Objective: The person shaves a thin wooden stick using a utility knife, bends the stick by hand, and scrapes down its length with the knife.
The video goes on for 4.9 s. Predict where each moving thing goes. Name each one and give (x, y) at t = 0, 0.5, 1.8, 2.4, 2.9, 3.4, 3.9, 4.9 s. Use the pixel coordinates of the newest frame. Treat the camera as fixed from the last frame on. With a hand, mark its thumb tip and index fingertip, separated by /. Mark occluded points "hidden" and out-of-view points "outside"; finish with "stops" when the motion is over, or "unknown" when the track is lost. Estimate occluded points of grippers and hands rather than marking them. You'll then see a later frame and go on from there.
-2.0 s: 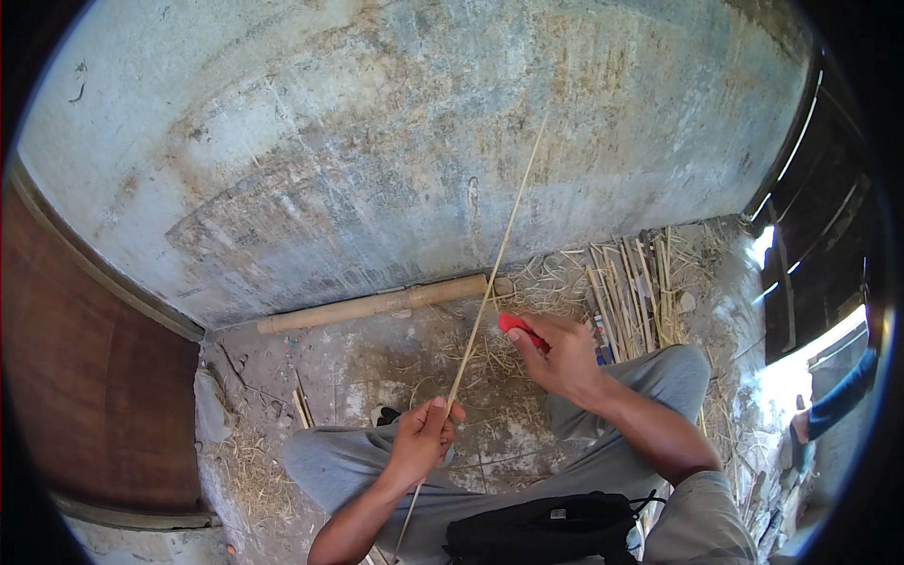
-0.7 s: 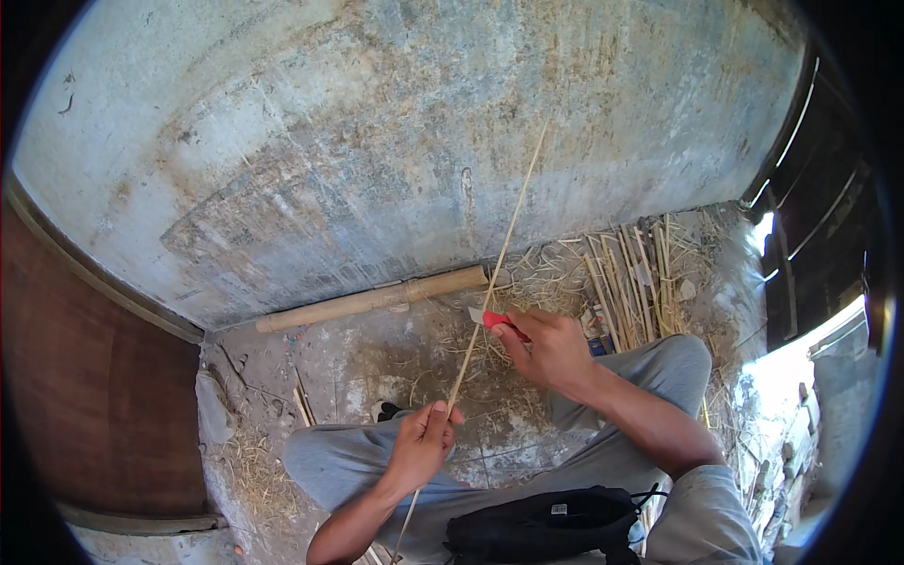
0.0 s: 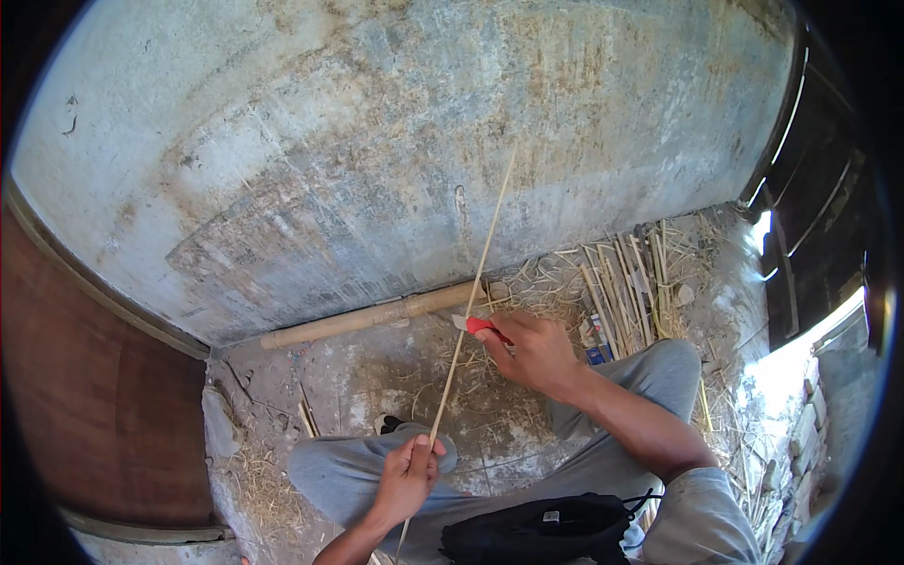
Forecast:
thin bamboo strip: (451, 379) (440, 400) (425, 465) (360, 435) (424, 369) (449, 351) (451, 365) (450, 364)
red utility knife: (484, 328) (482, 322) (503, 306) (521, 276) (513, 297) (484, 355) (477, 365) (472, 373)
left hand: (426, 436)/(441, 455) (413, 472)/(429, 486) (371, 564)/outside (344, 554)/(361, 550) (405, 448)/(420, 449) (438, 372)/(462, 378) (440, 383)/(463, 388) (441, 394)/(461, 396)
right hand: (487, 336)/(496, 324) (482, 331)/(492, 320) (503, 309)/(518, 307) (525, 281)/(533, 286) (506, 305)/(509, 298) (481, 365)/(486, 349) (476, 376)/(483, 360) (472, 387)/(484, 368)

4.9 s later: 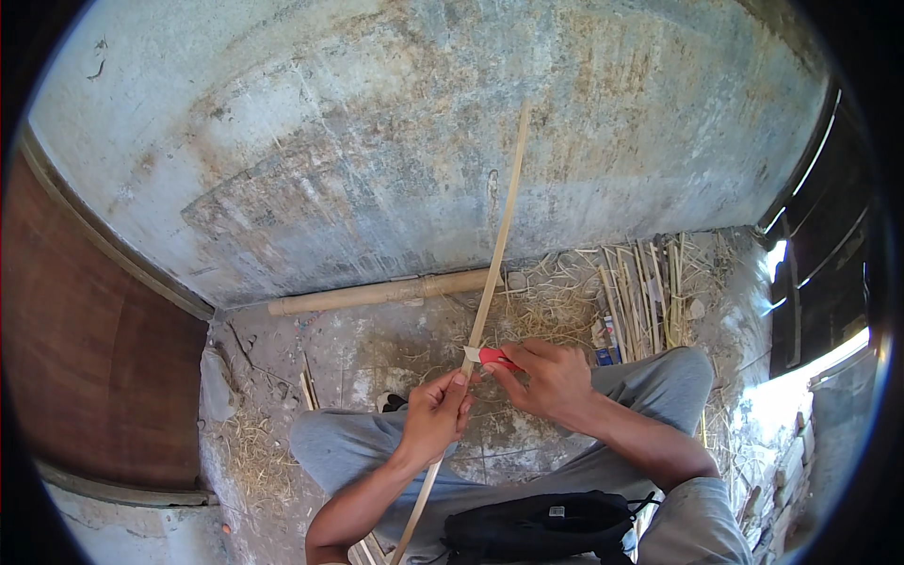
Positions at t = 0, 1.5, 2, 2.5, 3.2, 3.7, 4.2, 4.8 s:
thin bamboo strip: (473, 346) (475, 339) (478, 337) (483, 339) (485, 357) (472, 377) (463, 392) (454, 418)
red utility knife: (496, 357) (501, 342) (510, 328) (518, 316) (540, 287) (540, 288) (544, 283) (553, 274)
left hand: (462, 375)/(480, 379) (461, 379)/(477, 384) (464, 383)/(477, 386) (465, 387)/(479, 389) (457, 428)/(470, 428) (426, 473)/(440, 465) (405, 505)/(416, 494) (389, 535)/(398, 537)
right hand: (495, 372)/(509, 353) (499, 355)/(514, 338) (505, 342)/(519, 324) (513, 329)/(527, 313) (536, 296)/(550, 282) (535, 298)/(548, 284) (539, 293)/(551, 280) (549, 281)/(557, 276)

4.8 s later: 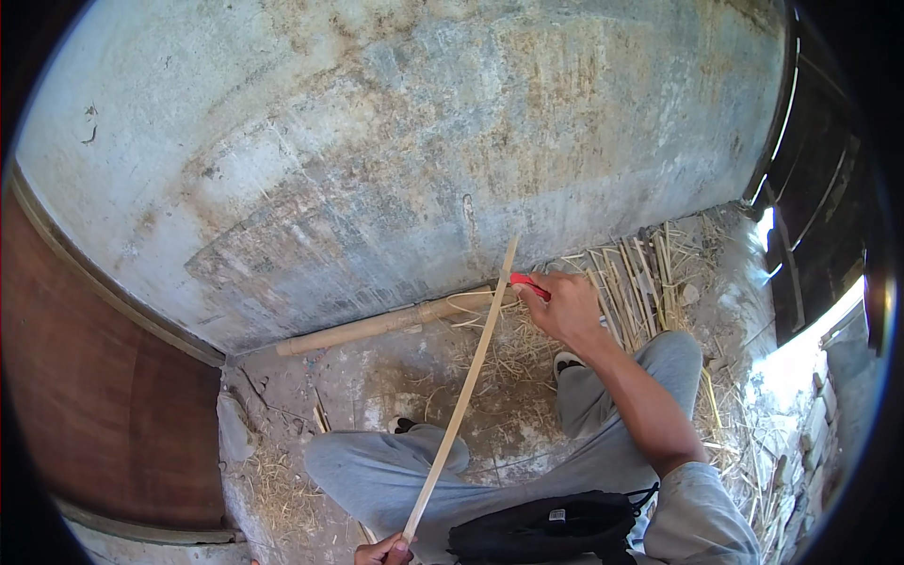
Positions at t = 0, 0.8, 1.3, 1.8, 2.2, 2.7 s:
thin bamboo strip: (452, 428) (440, 444) (439, 400) (437, 398) (423, 383) (401, 346)
red utility knife: (525, 282) (558, 289) (529, 281) (541, 292) (512, 329) (522, 307)
left hand: (401, 542)/(411, 545) (390, 546)/(397, 564) (406, 504)/(428, 505) (390, 482)/(404, 483) (348, 442)/(351, 446) (350, 384)/(341, 368)
right hand: (522, 290)/(530, 284) (555, 288)/(573, 297) (526, 283)/(527, 286) (513, 304)/(519, 286) (519, 331)/(503, 306) (528, 313)/(516, 289)

